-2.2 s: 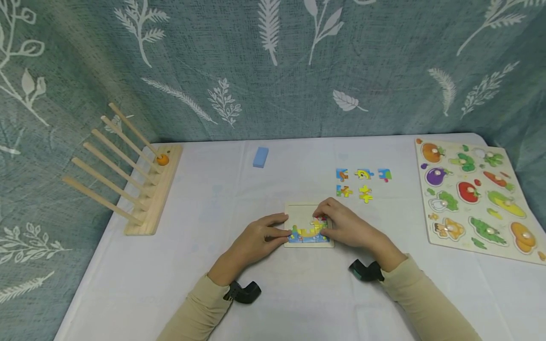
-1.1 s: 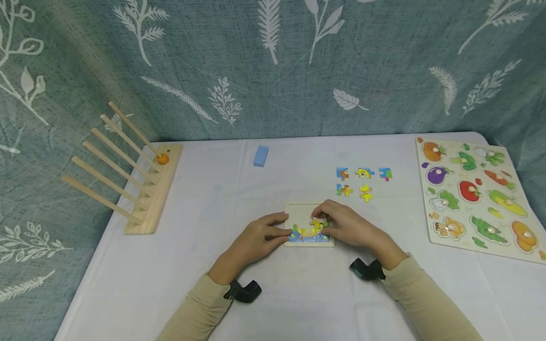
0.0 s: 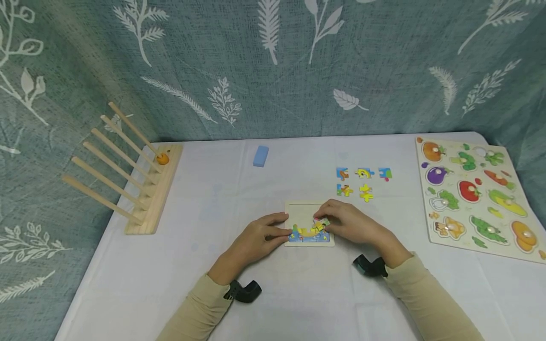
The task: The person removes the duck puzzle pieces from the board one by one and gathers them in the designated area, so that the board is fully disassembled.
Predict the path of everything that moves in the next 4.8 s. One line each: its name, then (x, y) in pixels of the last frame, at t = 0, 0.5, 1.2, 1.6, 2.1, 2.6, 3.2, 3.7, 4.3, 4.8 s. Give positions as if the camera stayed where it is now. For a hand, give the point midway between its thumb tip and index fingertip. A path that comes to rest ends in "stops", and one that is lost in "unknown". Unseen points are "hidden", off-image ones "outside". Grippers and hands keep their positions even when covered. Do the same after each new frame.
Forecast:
yellow and green puzzle piece: (322, 224) (340, 206) (386, 193) stops
right hand: (307, 222) (326, 205) (372, 189) (372, 190) (342, 192) (293, 226) (283, 230) stops

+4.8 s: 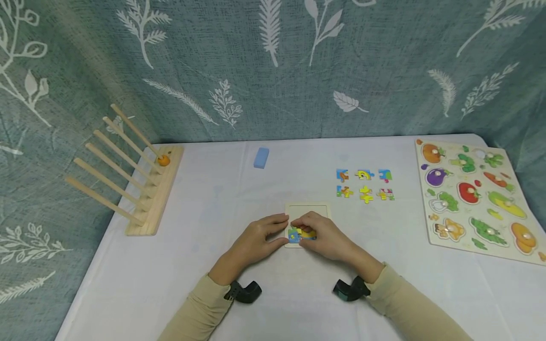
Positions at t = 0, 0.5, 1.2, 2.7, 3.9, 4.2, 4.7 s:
blue and green corner puzzle piece: (293, 236) (294, 232) (308, 222) (344, 210) stops
right hand: (284, 231) (284, 228) (299, 216) (329, 209) (293, 236) stops

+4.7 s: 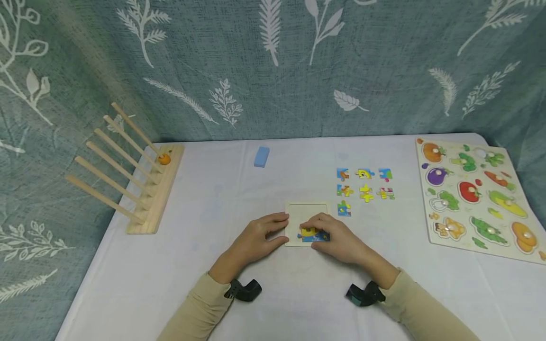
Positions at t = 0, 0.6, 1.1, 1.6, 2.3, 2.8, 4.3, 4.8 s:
yellow and blue edge puzzle piece: (308, 235) (308, 234) (308, 234) (340, 216) (366, 212) stops
right hand: (294, 234) (296, 232) (297, 230) (328, 213) (353, 210) (353, 208) (310, 231) (310, 230)

